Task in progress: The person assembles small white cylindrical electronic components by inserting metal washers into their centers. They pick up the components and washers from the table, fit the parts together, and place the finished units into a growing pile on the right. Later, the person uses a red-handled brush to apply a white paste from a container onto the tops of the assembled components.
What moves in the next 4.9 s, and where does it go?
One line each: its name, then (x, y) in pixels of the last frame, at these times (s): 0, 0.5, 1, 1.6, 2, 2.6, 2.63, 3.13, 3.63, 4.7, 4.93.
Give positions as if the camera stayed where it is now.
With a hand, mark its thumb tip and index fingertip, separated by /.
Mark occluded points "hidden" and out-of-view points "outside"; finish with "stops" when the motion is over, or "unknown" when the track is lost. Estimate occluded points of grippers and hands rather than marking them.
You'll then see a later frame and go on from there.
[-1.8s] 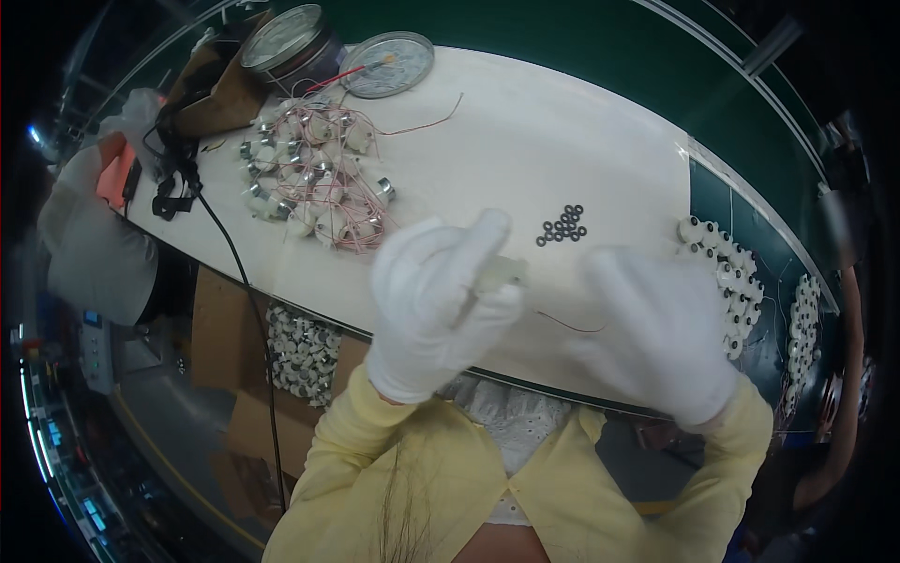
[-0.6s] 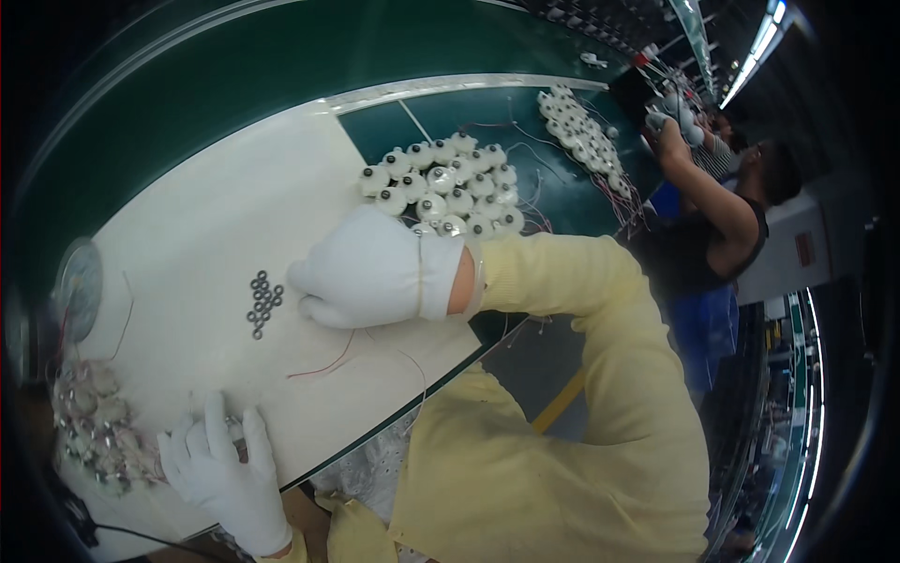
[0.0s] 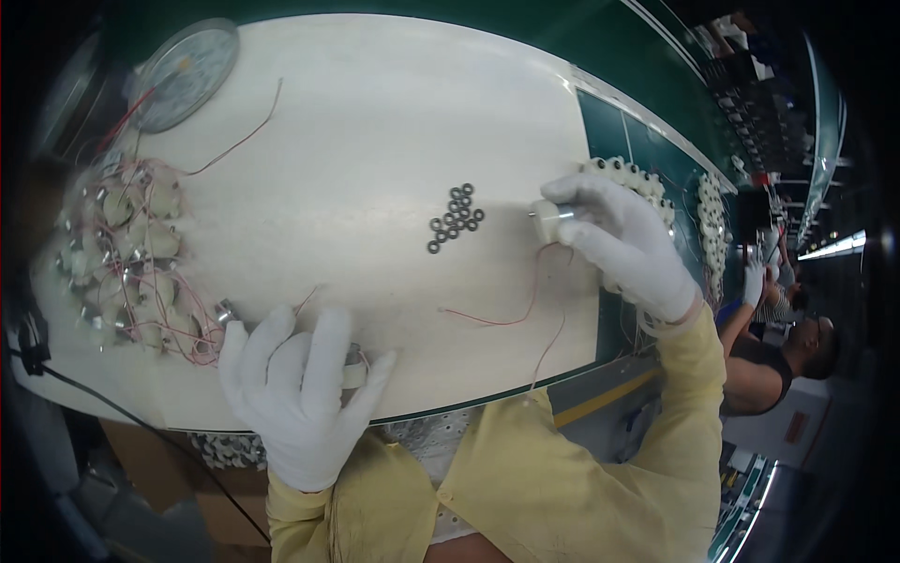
white cylindrical motor with red wires: (550, 221) (512, 215) (512, 225) (635, 279) (700, 314) (696, 189) (687, 184) (657, 179) hidden hidden hidden
white cylindrical motor with red wires: (353, 370) (350, 377) (348, 375) (339, 366) (326, 360) (301, 346) (300, 344) (299, 350) (337, 339) hidden hidden
small dark metal washer: (474, 223) (474, 223) (490, 226) (634, 275) (711, 308) (699, 187) (690, 182) hidden hidden hidden hidden
red-handled brush: (143, 99) (143, 99) (143, 99) (143, 99) (143, 99) (143, 99) (143, 99) (143, 99) (143, 99) (140, 114) (162, 23)
left hand: (366, 355)/(332, 312) (379, 364)/(333, 315) (378, 361)/(333, 314) (356, 354)/(323, 306) (340, 350)/(311, 301) (308, 335)/(284, 285) (306, 336)/(282, 286) (307, 340)/(279, 293) (350, 333)/(314, 288) (390, 340)/(356, 294) (387, 340)/(354, 295)
right hand: (563, 229)/(546, 192) (528, 231)/(513, 203) (539, 239)/(515, 223) (535, 250)/(533, 239) (709, 300)/(671, 271) (705, 167)/(687, 176) (693, 162)/(679, 170) (662, 162)/(657, 157) (692, 127)/(683, 93) (137, 116)/(150, 101) (155, 37)/(165, 29)

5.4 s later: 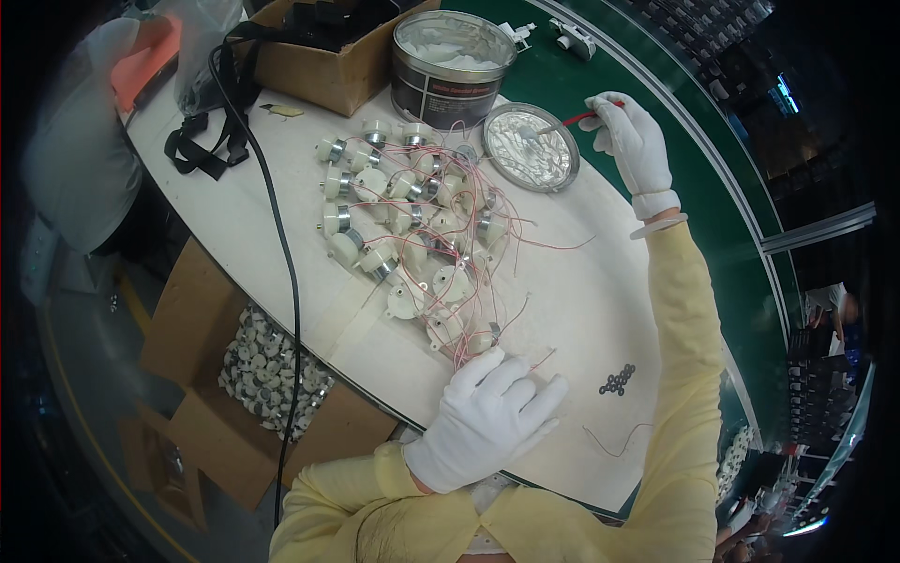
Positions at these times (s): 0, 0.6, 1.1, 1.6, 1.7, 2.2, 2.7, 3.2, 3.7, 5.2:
red-handled brush: (577, 118) (561, 121) (574, 121) (577, 130) (582, 122) (565, 119) (553, 129) (567, 137) (737, 351) (710, 410)
left hand: (547, 421)/(557, 385) (546, 421)/(557, 384) (546, 420)/(557, 383) (547, 421)/(557, 384) (547, 421)/(556, 384) (546, 421)/(556, 384) (546, 420)/(557, 383) (544, 420)/(555, 383) (529, 412)/(546, 379) (474, 404)/(504, 360)
right hand: (600, 100)/(585, 102) (573, 103)/(564, 112) (589, 102)/(575, 112) (591, 105)/(580, 115) (597, 105)/(581, 112) (577, 119)/(566, 120) (571, 117)/(558, 127) (607, 123)/(585, 133) (787, 361)/(764, 360) (730, 430)/(724, 422)

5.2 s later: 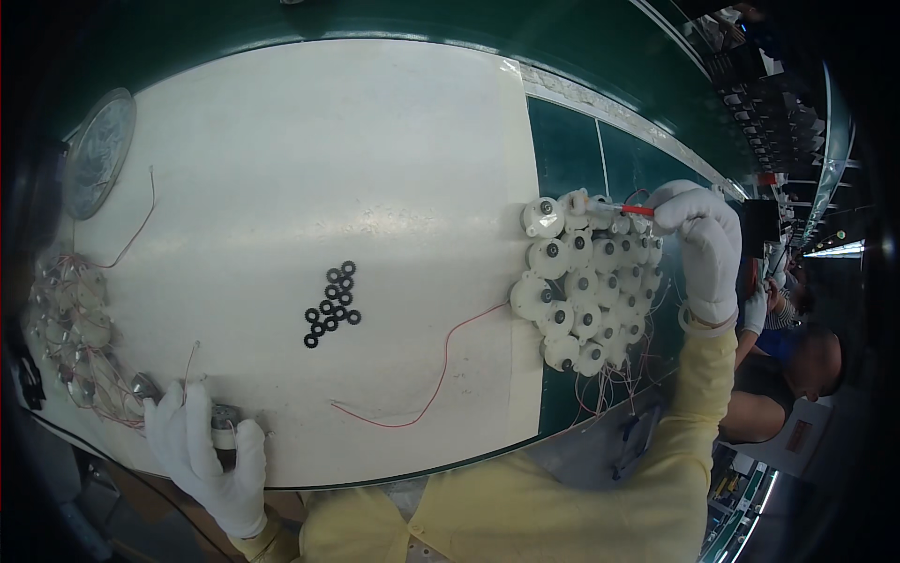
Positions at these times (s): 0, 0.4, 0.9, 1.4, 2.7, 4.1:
red-handled brush: (627, 210) (637, 210) (600, 211) (620, 218) (612, 225) (601, 252)
right hand: (682, 231)/(662, 221) (692, 236)/(672, 225) (664, 232)/(637, 221) (676, 245)/(655, 233) (669, 257)/(644, 241) (658, 284)/(635, 266)

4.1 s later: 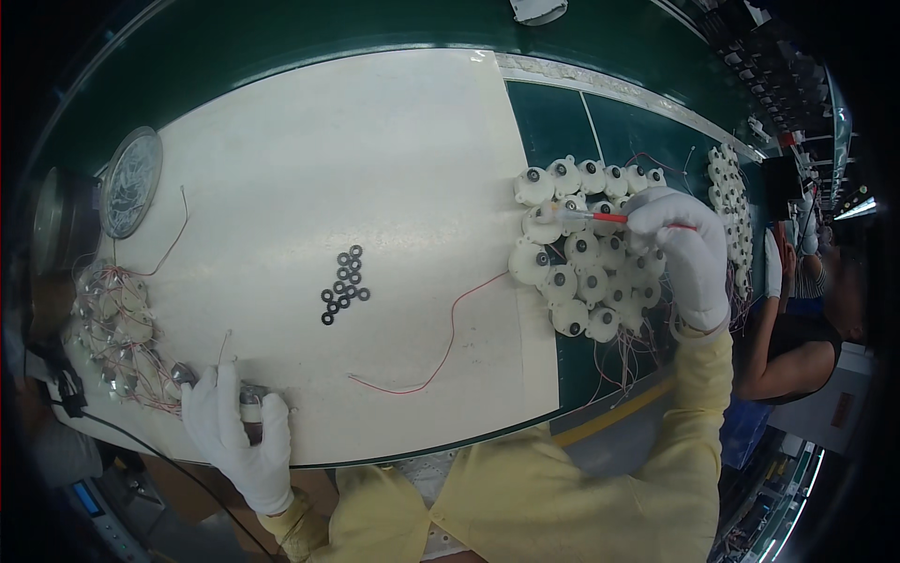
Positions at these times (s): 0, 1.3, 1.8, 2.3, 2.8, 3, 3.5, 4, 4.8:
red-handled brush: (600, 217) (613, 283) (613, 283) (642, 333) (621, 334) (619, 333) (621, 335) (637, 299) (645, 277)
right hand: (663, 241)/(636, 227) (665, 303)/(644, 292) (666, 306)/(644, 293) (718, 340)/(672, 322) (693, 343)/(649, 328) (688, 340)/(647, 325) (685, 351)/(652, 333) (701, 312)/(667, 294) (708, 287)/(674, 273)

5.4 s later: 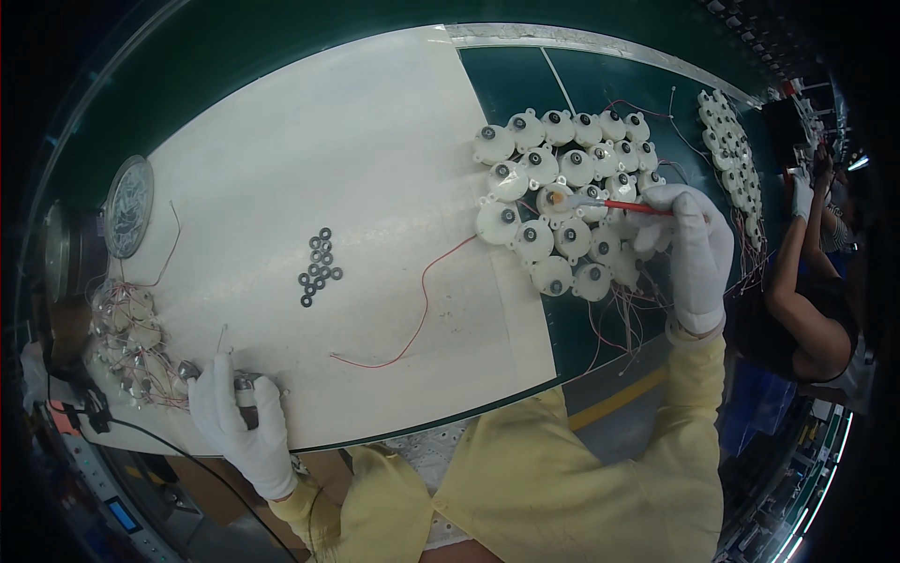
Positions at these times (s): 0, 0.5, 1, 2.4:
red-handled brush: (615, 204) (596, 160) (611, 167) (609, 110)
right hand: (681, 195)/(647, 193) (666, 153)/(626, 147) (678, 159)/(641, 155) (664, 93)/(631, 95)

